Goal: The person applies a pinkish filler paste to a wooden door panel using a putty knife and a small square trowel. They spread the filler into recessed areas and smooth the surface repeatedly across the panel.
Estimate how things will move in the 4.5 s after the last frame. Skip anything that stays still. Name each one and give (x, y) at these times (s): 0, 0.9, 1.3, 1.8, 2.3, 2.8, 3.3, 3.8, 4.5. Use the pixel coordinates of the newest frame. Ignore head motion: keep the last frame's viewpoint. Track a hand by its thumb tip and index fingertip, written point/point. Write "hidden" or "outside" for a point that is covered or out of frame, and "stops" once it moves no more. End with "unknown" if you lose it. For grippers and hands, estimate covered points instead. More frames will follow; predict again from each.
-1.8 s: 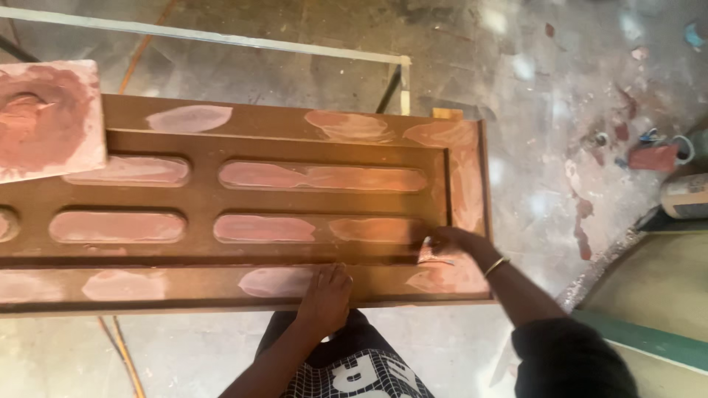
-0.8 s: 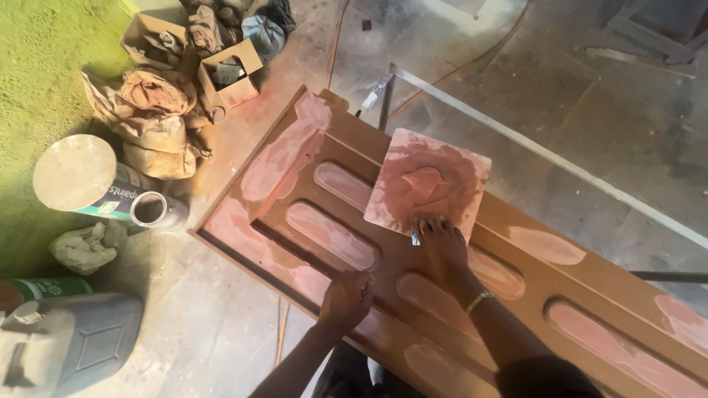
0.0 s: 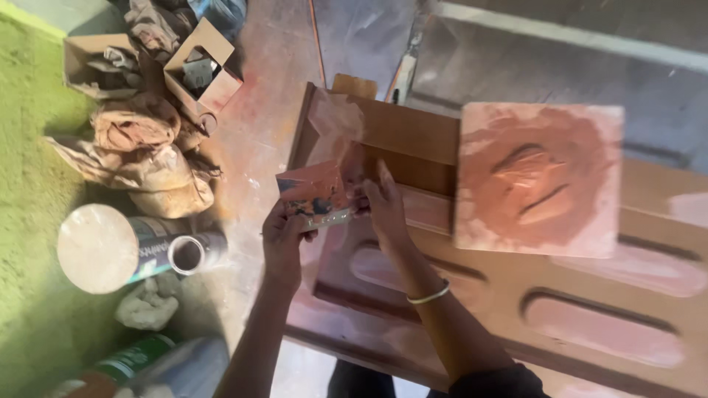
small square metal putty scraper: (316, 195) (317, 245) (300, 231) (308, 224) (288, 222) (278, 276) (269, 309) (318, 328) (311, 258)
left hand: (302, 218)/(309, 206) (298, 223)/(318, 215) (286, 211)/(303, 200) (287, 204)/(307, 200) (270, 208)/(296, 195) (257, 264)/(278, 247) (246, 306)/(261, 287) (301, 308)/(324, 293) (293, 248)/(313, 233)
right hand: (369, 183)/(376, 166) (360, 232)/(344, 202) (361, 202)/(359, 184) (339, 188)/(339, 159) (356, 178)/(355, 146) (334, 289)/(324, 260) (332, 303)/(314, 290) (377, 312)/(343, 299) (353, 208)/(349, 179)

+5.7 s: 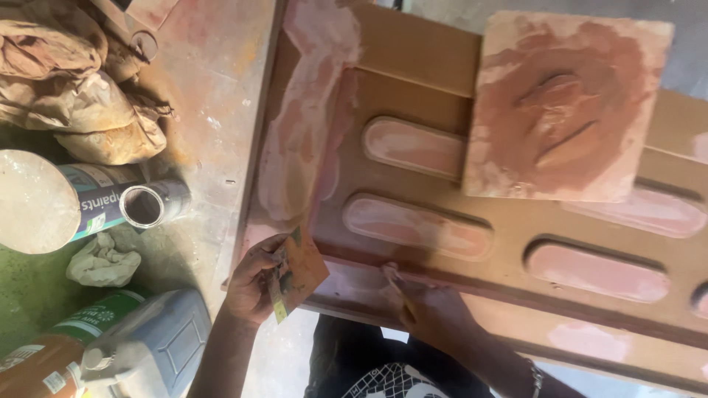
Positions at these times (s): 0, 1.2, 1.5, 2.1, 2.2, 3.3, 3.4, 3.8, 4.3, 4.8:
small square metal putty scraper: (297, 272) (627, 390) outside outside outside (630, 312) (601, 306) (631, 326) outside outside
left hand: (274, 257)/(300, 238) (616, 351)/(645, 345) (681, 369)/outside outside outside (631, 279)/(634, 276) (602, 273)/(607, 270) (641, 293)/(636, 289) outside outside
right hand: (401, 311)/(386, 262) outside outside outside outside (689, 348)/outside (655, 341)/(694, 329) outside outside outside

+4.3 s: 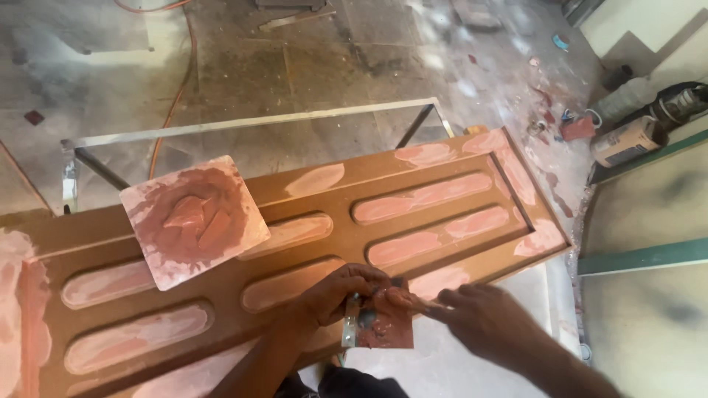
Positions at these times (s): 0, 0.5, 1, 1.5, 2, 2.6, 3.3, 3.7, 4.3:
small square metal putty scraper: (379, 317) (425, 297) (455, 326) (428, 356) (378, 356) (244, 269) (168, 289) (253, 278) (300, 291)
left hand: (369, 284)/(388, 281) (402, 295)/(417, 280) (415, 302)/(432, 289) (398, 331)/(422, 311) (355, 329)/(374, 308) (217, 254)/(234, 240) (140, 294)/(153, 279) (226, 279)/(244, 256) (266, 293)/(279, 258)
right hand: (450, 323)/(422, 304) (519, 295)/(468, 273) (488, 334)/(474, 283) (473, 355)/(441, 301) (399, 327)/(373, 300) (288, 308)/(254, 301) (245, 245)/(241, 203) (284, 268)/(217, 226) (329, 298)/(276, 265)

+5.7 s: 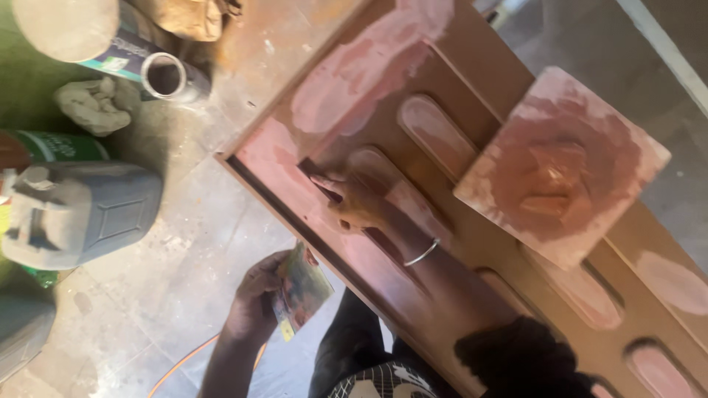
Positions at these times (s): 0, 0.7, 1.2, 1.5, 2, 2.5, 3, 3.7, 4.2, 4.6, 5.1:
small square metal putty scraper: (300, 291) (430, 379) outside outside outside outside outside outside (527, 343) (551, 352) outside
left hand: (277, 282)/(304, 254) (415, 378)/(431, 341) outside outside outside outside outside outside (516, 332)/(539, 300) (545, 338)/(563, 315) outside
right hand: (333, 209)/(318, 178) outside/(502, 356) outside outside outside outside outside outside (438, 337)/(454, 298) outside outside

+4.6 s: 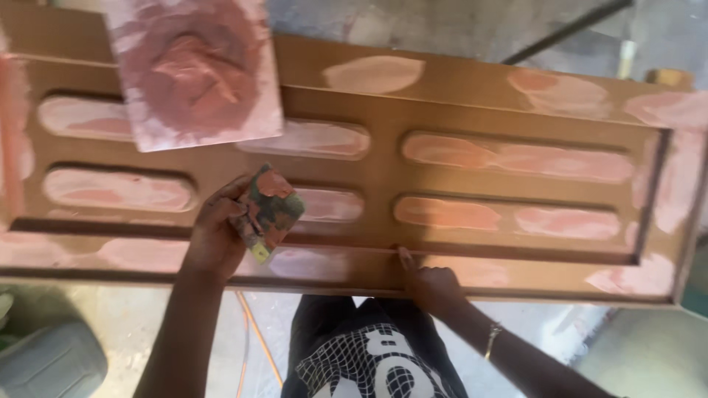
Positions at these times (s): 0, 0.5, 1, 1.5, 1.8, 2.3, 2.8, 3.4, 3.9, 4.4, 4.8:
small square metal putty scraper: (269, 211) (411, 242) (497, 284) (454, 267) (443, 266) (399, 232) (199, 172) (45, 184) (118, 269) (238, 252) (236, 136)
left hand: (237, 206)/(259, 177) (388, 226)/(398, 209) (493, 259)/(510, 252) (444, 239)/(461, 228) (432, 244)/(447, 234) (382, 211)/(404, 201) (173, 153)/(204, 143) (14, 167)/(51, 155) (107, 236)/(148, 229) (199, 210)/(229, 200) (222, 160)/(228, 147)
right hand: (410, 282)/(404, 247) (578, 277)/(567, 246) (595, 338)/(586, 301) (626, 278)/(621, 252) (617, 287)/(617, 265) (491, 259)/(517, 264) (289, 246)/(300, 248) (121, 261)/(149, 229) (164, 320)/(91, 274) (243, 289)/(232, 209) (225, 153)/(222, 139)

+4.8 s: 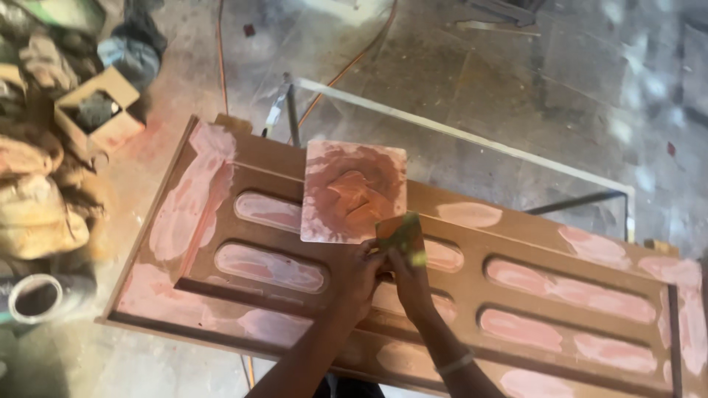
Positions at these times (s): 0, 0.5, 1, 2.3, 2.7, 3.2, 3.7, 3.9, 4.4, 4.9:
small square metal putty scraper: (402, 240) (351, 225) (359, 207) (540, 272) outside (690, 382) (687, 388) (686, 386) (703, 365) (683, 360)
left hand: (382, 255)/(384, 246) (317, 245)/(313, 218) (320, 248)/(313, 222) (434, 306)/(426, 286) (592, 394)/(590, 372) outside/(651, 396) outside outside outside/(654, 395) outside/(644, 385)
right hand: (392, 251)/(386, 241) (360, 237)/(348, 220) (361, 224)/(351, 213) (554, 279)/(545, 270) outside outside/(689, 388) outside/(691, 388) (703, 392)/(693, 392) outside/(702, 366) (695, 361)/(684, 364)

